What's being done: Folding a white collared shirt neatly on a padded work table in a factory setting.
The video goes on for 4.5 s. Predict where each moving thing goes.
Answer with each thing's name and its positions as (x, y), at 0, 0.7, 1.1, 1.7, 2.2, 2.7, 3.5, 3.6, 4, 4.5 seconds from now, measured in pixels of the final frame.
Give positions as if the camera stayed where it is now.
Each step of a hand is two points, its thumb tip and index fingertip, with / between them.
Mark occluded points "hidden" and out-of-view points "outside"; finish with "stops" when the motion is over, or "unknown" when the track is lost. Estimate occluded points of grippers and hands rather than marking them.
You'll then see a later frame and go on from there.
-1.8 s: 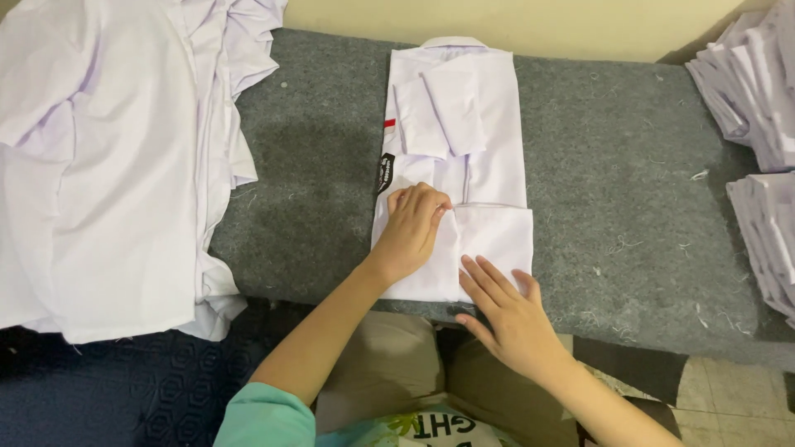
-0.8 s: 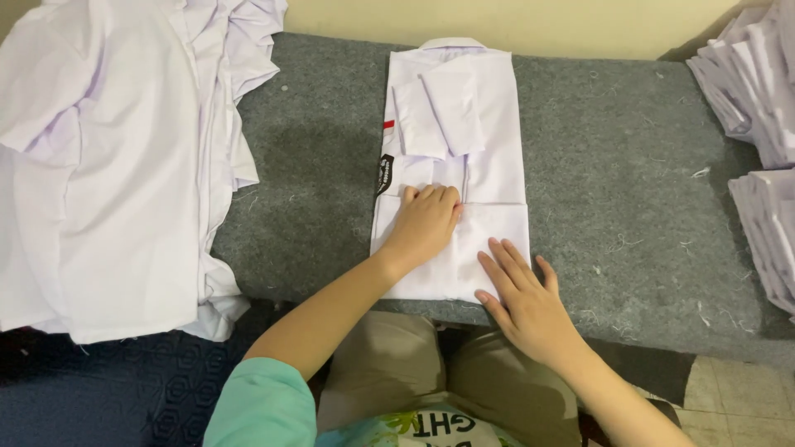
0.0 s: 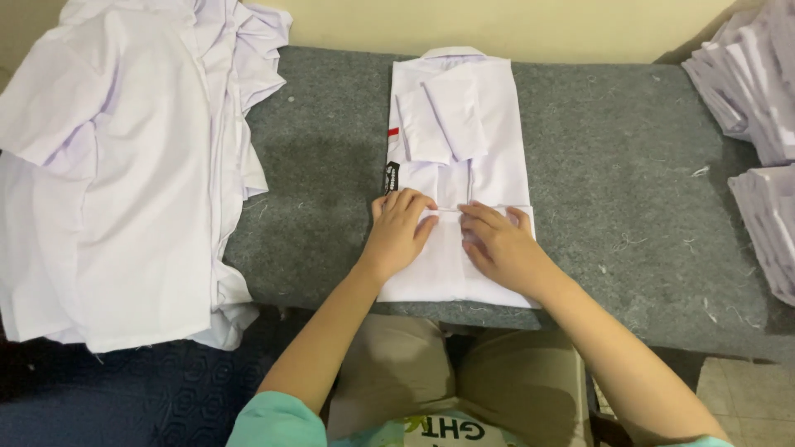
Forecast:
left hand: (435, 221)/(432, 212) (428, 211)/(427, 205) (470, 325)/(479, 284) (441, 294)/(436, 250) (390, 222)/(381, 218) (394, 210)/(384, 205) (395, 203)/(392, 197) (395, 207)/(392, 200) (468, 211)/(466, 203) (468, 213)/(462, 207)
right hand: (467, 249)/(462, 233) (448, 215)/(451, 214) (443, 219)/(449, 211) (473, 236)/(475, 216) (541, 239)/(543, 238) (523, 223)/(534, 224) (528, 209)/(528, 212) (530, 210)/(528, 213) (523, 208)/(518, 204) (514, 209)/(511, 209)

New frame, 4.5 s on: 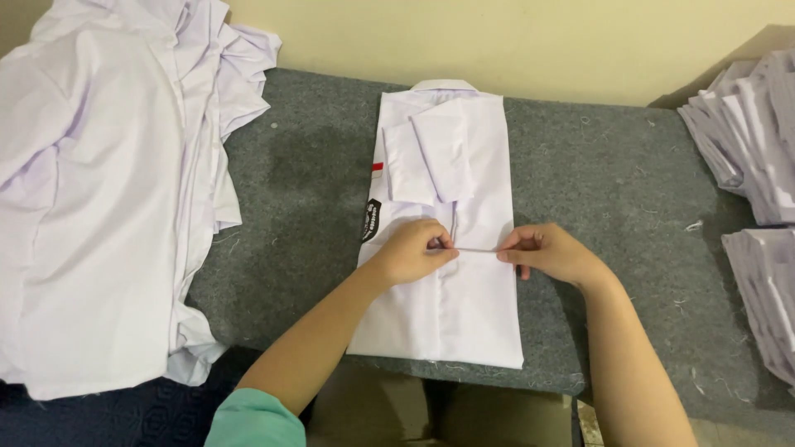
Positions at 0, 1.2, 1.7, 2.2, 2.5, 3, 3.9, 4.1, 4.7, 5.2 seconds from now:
left hand: (453, 256)/(447, 250) (367, 250)/(366, 245) (374, 256)/(367, 244) (368, 250)/(369, 244) (375, 243)/(367, 227) (448, 293)/(455, 263) (446, 254)/(449, 251) (443, 254)/(452, 249) (444, 262)/(446, 257) (442, 259)/(442, 258)
right hand: (501, 258)/(498, 256) (507, 262)/(507, 258) (503, 253)/(503, 258) (510, 260)/(506, 259) (510, 250)/(506, 252) (475, 215)/(473, 209) (473, 243)/(477, 250) (448, 267)/(451, 264) (452, 267)/(449, 265) (456, 267)/(457, 264)

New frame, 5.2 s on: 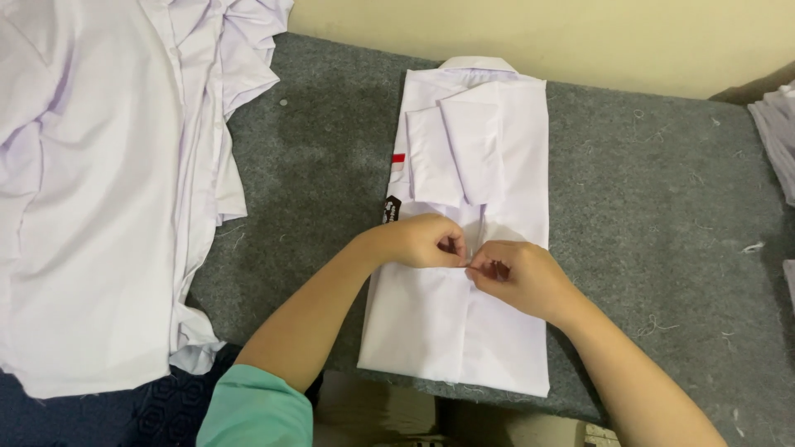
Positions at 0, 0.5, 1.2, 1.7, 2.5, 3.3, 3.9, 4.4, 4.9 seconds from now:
left hand: (461, 266)/(460, 264) (409, 249)/(409, 236) (402, 255)/(406, 246) (439, 278)/(434, 259) (460, 282)/(455, 259) (475, 241)/(473, 238) (426, 159)/(431, 159) (437, 194)/(434, 155) (447, 205)/(444, 150)
right hand: (476, 278)/(478, 274) (515, 269)/(514, 259) (533, 275)/(538, 280) (527, 274)/(537, 281) (491, 282)/(493, 271) (475, 253)/(474, 245) (637, 186)/(677, 153) (516, 209)/(532, 168) (447, 166)/(451, 140)

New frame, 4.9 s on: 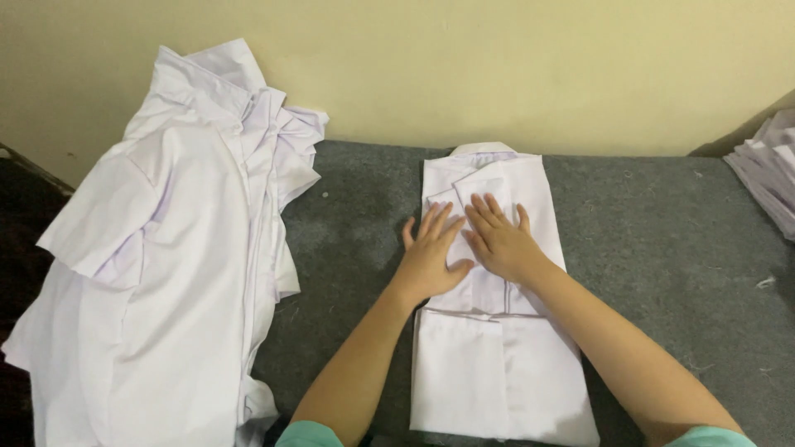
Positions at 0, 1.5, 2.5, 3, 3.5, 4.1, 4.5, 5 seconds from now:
left hand: (472, 267)/(463, 220) (500, 276)/(502, 248) (452, 169)/(452, 182) (452, 174)/(450, 176) (409, 157)/(400, 166) (511, 221)/(478, 179) (512, 217)/(499, 185) (511, 222)/(499, 186)
right hand: (468, 233)/(467, 211) (454, 198)/(457, 175) (483, 183)/(484, 172) (485, 183)/(485, 173) (491, 179)/(490, 170) (498, 187)/(504, 194) (520, 171)/(518, 173) (571, 154)/(574, 147)

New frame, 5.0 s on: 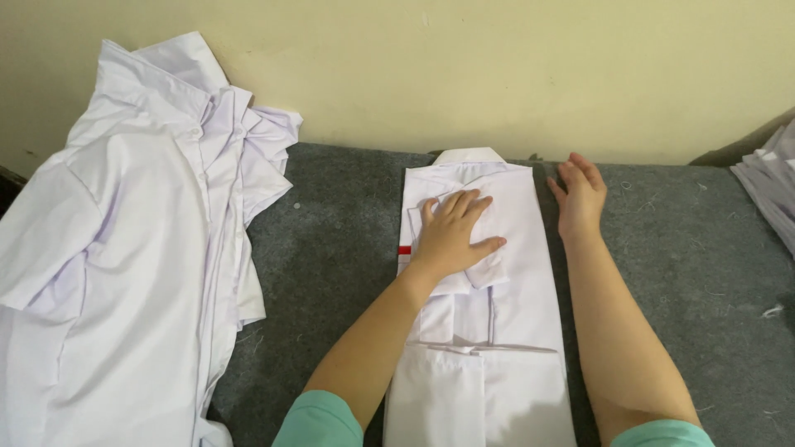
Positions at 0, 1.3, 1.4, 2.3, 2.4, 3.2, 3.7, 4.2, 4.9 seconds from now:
left hand: (502, 241)/(489, 199) (413, 179)/(406, 175) (411, 178)/(406, 168) (415, 182)/(410, 176) (428, 195)/(411, 203) (441, 223)/(427, 213) (450, 220)/(451, 205) (458, 240)/(462, 202) (455, 262)/(451, 212)
right hand: (569, 165)/(573, 156) (526, 182)/(535, 180) (527, 181)/(534, 182) (516, 177)/(525, 185) (487, 194)/(500, 209) (476, 227)/(497, 229) (476, 223)/(474, 215) (484, 224)/(469, 207) (477, 211)/(492, 182)

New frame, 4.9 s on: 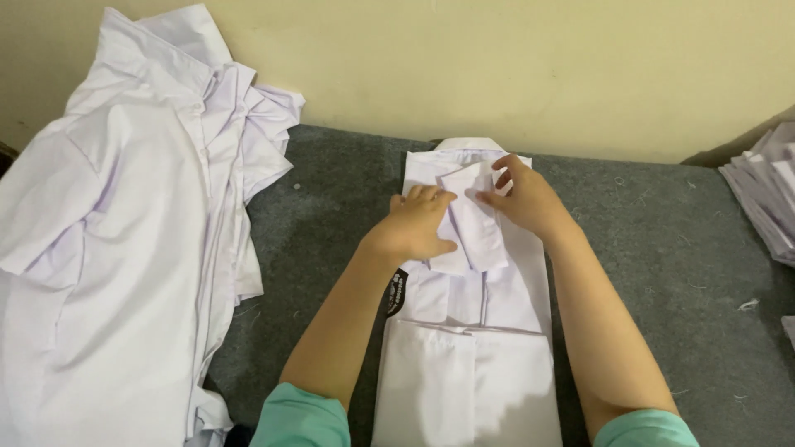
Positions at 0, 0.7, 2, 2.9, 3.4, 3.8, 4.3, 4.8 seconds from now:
left hand: (455, 249)/(453, 200) (443, 256)/(461, 225) (459, 265)/(460, 224) (492, 241)/(495, 203) (502, 230)/(497, 190) (479, 220)/(471, 182) (493, 273)/(481, 211) (503, 254)/(497, 203)
right hand: (479, 199)/(495, 172) (462, 286)/(474, 273) (480, 275)/(478, 259) (499, 250)/(509, 219) (497, 252)/(503, 222) (495, 254)/(498, 218) (493, 262)/(491, 231) (492, 265)/(491, 231)

